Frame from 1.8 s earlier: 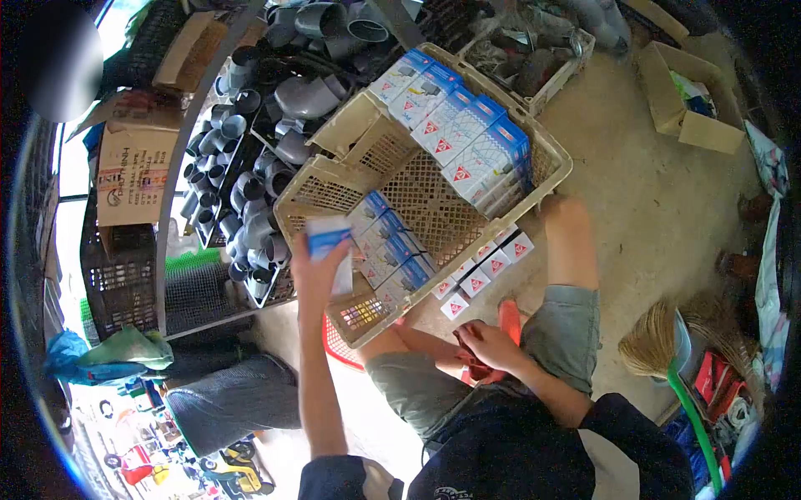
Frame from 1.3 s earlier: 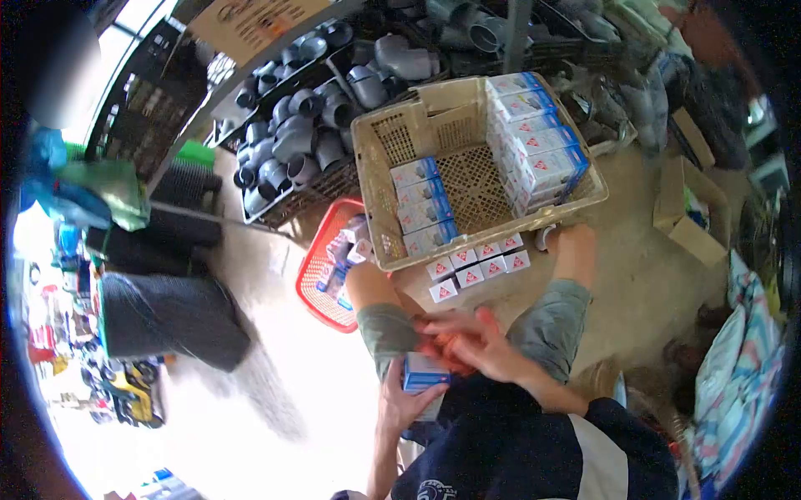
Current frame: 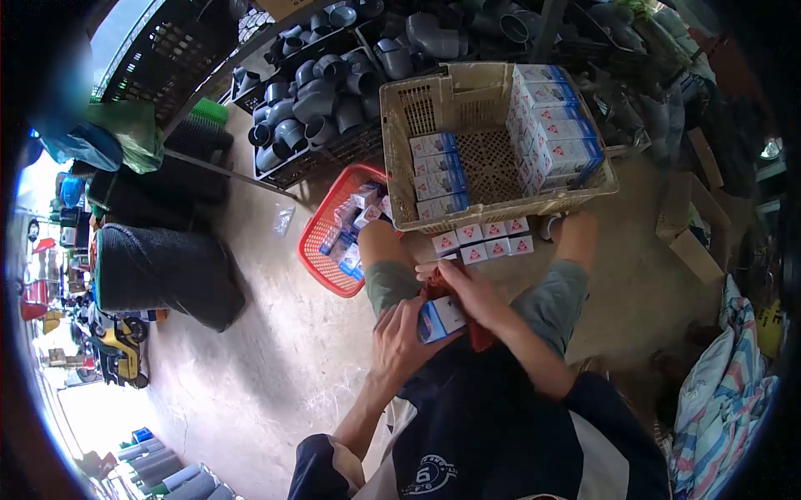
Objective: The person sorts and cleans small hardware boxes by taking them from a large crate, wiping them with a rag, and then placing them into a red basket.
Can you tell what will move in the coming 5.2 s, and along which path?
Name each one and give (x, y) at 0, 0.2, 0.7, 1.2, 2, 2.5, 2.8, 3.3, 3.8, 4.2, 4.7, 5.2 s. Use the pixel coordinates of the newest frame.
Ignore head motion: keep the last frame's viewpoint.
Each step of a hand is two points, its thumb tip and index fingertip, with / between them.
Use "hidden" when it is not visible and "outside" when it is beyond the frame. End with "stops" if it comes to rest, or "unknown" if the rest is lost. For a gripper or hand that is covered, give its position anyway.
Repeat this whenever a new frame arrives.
blue and white small box: (441, 319) (419, 309) (390, 301) (410, 316) (392, 314) (408, 310) (388, 304) (377, 308) (393, 297) (385, 309) (375, 293) (375, 276)
red rag: (466, 315) (454, 307) (424, 339) (431, 346) (439, 329) (448, 338) (430, 340) (429, 340) (436, 324) (415, 334) (405, 325) (419, 303)
left hand: (451, 331)/(420, 297) (428, 301)/(396, 281) (352, 287)/(385, 266) (377, 296)/(425, 280) (345, 303)/(370, 270) (401, 295)/(411, 278) (389, 295)/(390, 275) (352, 292)/(349, 272) (364, 290)/(367, 259) (382, 305)/(398, 286) (368, 295)/(378, 274) (327, 286)/(373, 256)
right hand: (440, 263)/(421, 262) (451, 253)/(415, 239) (408, 338)/(399, 291) (412, 352)/(390, 319) (423, 314)/(416, 277) (435, 319)/(427, 277) (411, 325)/(402, 278) (413, 336)/(402, 287) (420, 319)/(412, 275) (393, 297)/(392, 252) (396, 318)/(384, 272) (417, 309)/(409, 266)

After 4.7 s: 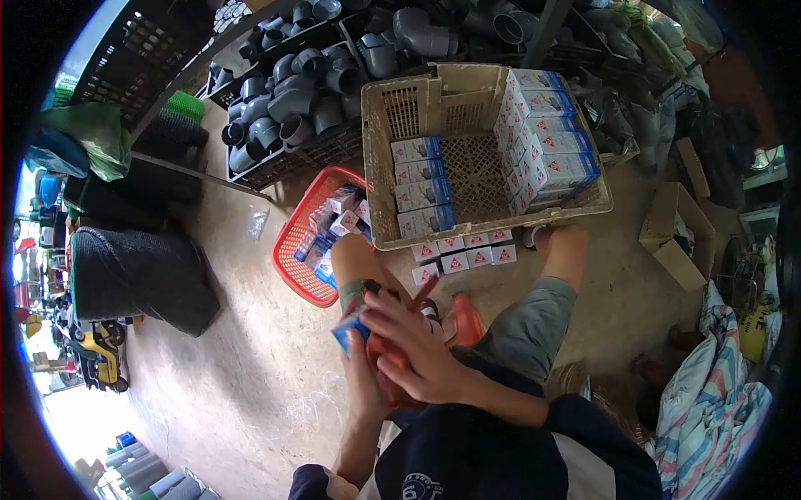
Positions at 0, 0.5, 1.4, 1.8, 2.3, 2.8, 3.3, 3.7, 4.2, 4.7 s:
blue and white small box: (357, 335) (353, 328) (343, 328) (327, 313) (334, 329) (324, 316) (322, 248) (315, 247) stops
red rag: (390, 369) (405, 341) (391, 356) (364, 360) (387, 386) (488, 331) (486, 337) (480, 311) (467, 322) (462, 295)
left hand: (348, 331)/(358, 303) (304, 318)/(352, 286) (332, 323)/(349, 304) (297, 318)/(328, 292) (311, 338)/(336, 316) (306, 318)/(318, 309) (303, 255)/(314, 254) (347, 324)/(360, 319) (411, 188)/(408, 166) (437, 204)/(453, 177)
right hand: (381, 359)/(367, 312) (403, 347)/(393, 299) (380, 368)/(373, 311) (366, 384)/(343, 344) (380, 379)/(362, 342) (501, 298)/(490, 295) (494, 305)/(487, 308) (465, 286)/(466, 284) (451, 299)/(453, 294) (456, 293)/(457, 288)

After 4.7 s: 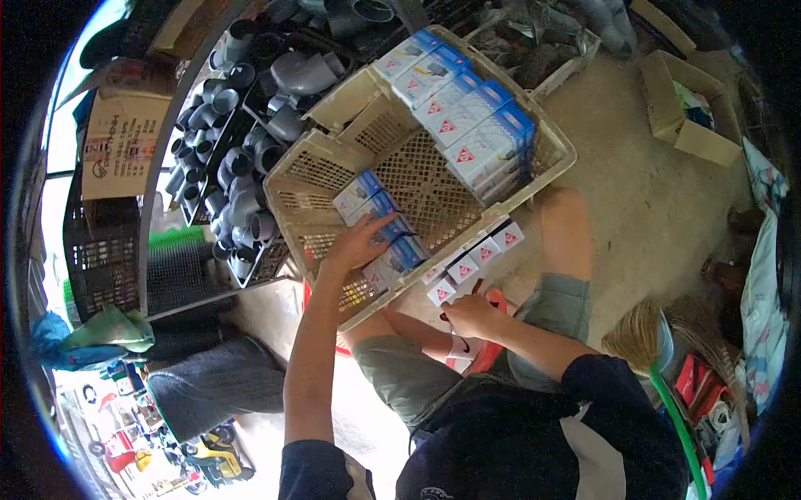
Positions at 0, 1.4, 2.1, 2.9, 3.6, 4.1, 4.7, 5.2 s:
blue and white small box: (393, 262) (381, 410) (391, 427) (356, 418) (357, 442) (361, 440) (320, 430) (325, 426)
red rag: (461, 319) (346, 433) (348, 440) (339, 455) (337, 461) (326, 456) (341, 435) (334, 447)
left hand: (387, 249)/(390, 211) (356, 418)/(366, 388) (355, 431)/(369, 403) (339, 435)/(353, 406) (327, 455)/(330, 419) (327, 451)/(330, 415) (300, 445)/(291, 407) (303, 438)/(298, 407)
right hand: (452, 320)/(454, 312) (361, 457)/(332, 431) (343, 446)/(315, 415) (352, 469)/(321, 444) (323, 464)/(303, 428) (313, 456)/(287, 424) (330, 444)/(317, 401) (340, 463)/(316, 426)

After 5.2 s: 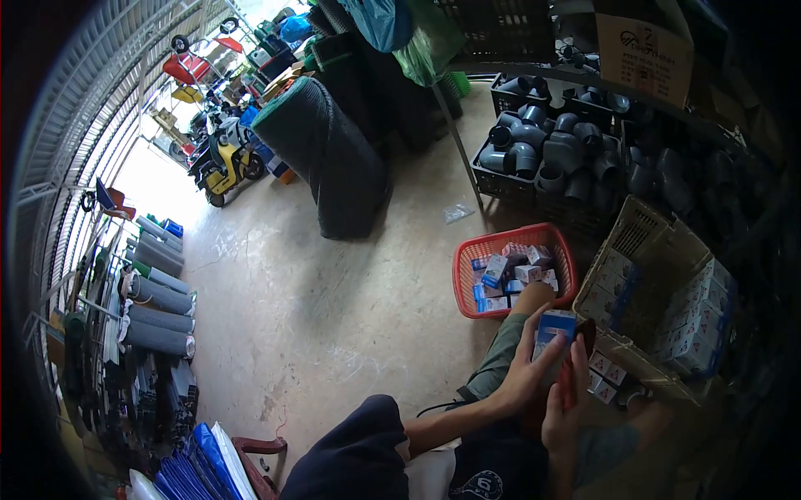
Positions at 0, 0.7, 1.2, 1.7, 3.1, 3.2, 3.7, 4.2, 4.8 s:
blue and white small box: (552, 346) (560, 388) (548, 386) (529, 336) (591, 364) (590, 360) (574, 362) (571, 356) (585, 371)
red rag: (572, 370) (598, 360) (589, 367) (534, 372) (602, 416) (611, 411) (603, 398) (596, 409) (591, 407)
left hand: (558, 337)/(549, 311) (568, 382)/(569, 338) (560, 374)/(561, 351) (517, 338)/(541, 342) (583, 355)/(581, 327) (586, 355)/(588, 328) (577, 353)/(579, 342) (561, 337)/(577, 341) (581, 352)/(594, 349)
right hand: (558, 383)/(577, 345) (595, 365)/(611, 327) (575, 372)/(595, 335) (505, 401)/(507, 365) (606, 397)/(615, 371) (597, 410)/(624, 379) (567, 418)/(600, 382) (577, 435)/(591, 398) (555, 431)/(577, 401)

